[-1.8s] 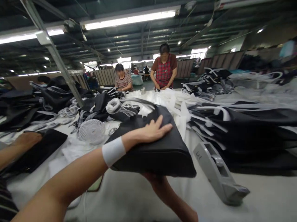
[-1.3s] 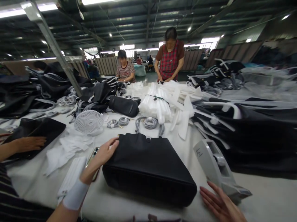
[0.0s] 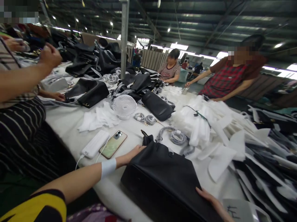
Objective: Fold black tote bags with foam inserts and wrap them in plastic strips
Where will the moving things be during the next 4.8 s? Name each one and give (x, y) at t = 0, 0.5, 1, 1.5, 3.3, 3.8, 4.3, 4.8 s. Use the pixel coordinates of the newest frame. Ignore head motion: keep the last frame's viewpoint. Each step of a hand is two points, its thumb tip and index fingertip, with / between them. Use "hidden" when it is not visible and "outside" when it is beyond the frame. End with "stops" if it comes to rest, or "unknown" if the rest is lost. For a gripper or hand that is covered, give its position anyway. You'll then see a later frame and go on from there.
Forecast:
black tote bag: (165, 184) (159, 175) (160, 173) (161, 168) hidden hidden (168, 191) (162, 186)
left hand: (147, 158)/(150, 153) (146, 154)/(148, 142) (148, 162)/(158, 153) (155, 141)/(157, 151) unknown
right hand: (197, 185)/(193, 184) (150, 134)/(154, 144) (159, 144)/(162, 148) (163, 141)/(168, 148) unknown

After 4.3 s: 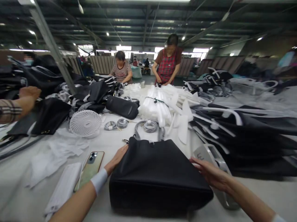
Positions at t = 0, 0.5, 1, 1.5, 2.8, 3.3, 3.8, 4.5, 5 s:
black tote bag: (158, 174) (152, 173) (147, 171) (149, 172) (148, 171) (148, 171) (147, 170) (147, 171) (145, 169)
right hand: (190, 157)/(187, 159) (166, 145)/(166, 145) (167, 148)/(168, 145) (184, 176)/(178, 162) (174, 162)/(176, 168) (153, 167)/(150, 156) (152, 169)/(149, 156) stops

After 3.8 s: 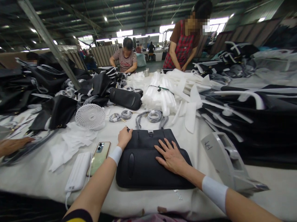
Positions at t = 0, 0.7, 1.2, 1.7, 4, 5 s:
black tote bag: (152, 159) (152, 160) (150, 158) (151, 162) (153, 159) (146, 152)
left hand: (131, 129)/(129, 132) (151, 156)/(152, 146) (153, 164)/(154, 150) (160, 167)/(158, 151) (161, 165)/(154, 146) (166, 163)/(152, 154)
right hand: (157, 158)/(154, 146) (156, 158)/(154, 146) (156, 157)/(154, 146) (158, 160)/(156, 147) (168, 131)/(167, 127) (162, 157)/(167, 159)

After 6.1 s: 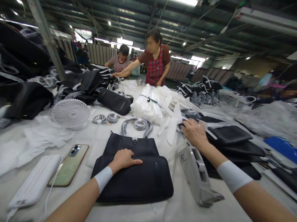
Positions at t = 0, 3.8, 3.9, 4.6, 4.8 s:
clear plastic strip: (177, 149) (170, 158) (170, 158) hidden hidden
left hand: (143, 160)/(132, 159) (152, 169)/(149, 154) (152, 171)/(149, 155) (151, 169)/(147, 154) (151, 171)/(148, 153)

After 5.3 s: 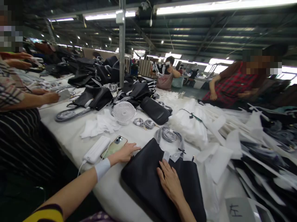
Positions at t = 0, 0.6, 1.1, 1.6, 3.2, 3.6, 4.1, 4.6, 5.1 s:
black tote bag: (163, 182) (164, 182) (165, 182) (164, 183) (165, 176) (164, 181) (164, 183) (159, 182) (163, 184)
clear plastic strip: hidden (136, 149) (130, 138) hidden (122, 143) (123, 143) stops
left hand: (129, 153)/(140, 148) (134, 149)/(133, 147) (130, 125)/(128, 125) unknown
right hand: (158, 168)/(159, 161) (160, 167)/(160, 160) (158, 168)/(159, 161) (157, 168)/(159, 160) (158, 169)/(159, 160) (159, 168)/(158, 161) (160, 172)/(158, 162) (160, 175)/(162, 160) (163, 171)/(165, 158)

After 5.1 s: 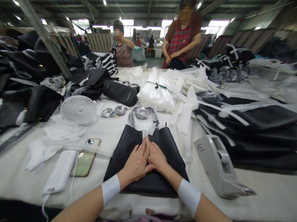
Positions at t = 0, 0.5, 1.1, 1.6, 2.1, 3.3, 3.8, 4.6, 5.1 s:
black tote bag: (146, 160) (144, 160) (144, 160) (143, 158) (148, 155) (153, 149) (152, 151) (147, 155) (150, 154)
white foam insert: (185, 118) (185, 118) (184, 122) (172, 150) (199, 154) (179, 140) (175, 144) (179, 159) (175, 158)
left hand: (153, 166)/(148, 144) (152, 166)/(151, 148) (152, 165)/(150, 148) (159, 151)/(151, 151) (174, 162)/(177, 148) (178, 160)/(173, 150) (178, 161)/(173, 147) (184, 164)/(180, 164) (180, 156)/(173, 160)
right hand: (143, 149)/(142, 137) (171, 121)/(173, 117) (184, 128)/(182, 127) (177, 165)/(175, 164) (198, 163)/(193, 162) (178, 151)/(178, 159) (174, 157)/(174, 161) (185, 182)/(183, 185) (191, 186)/(186, 185)

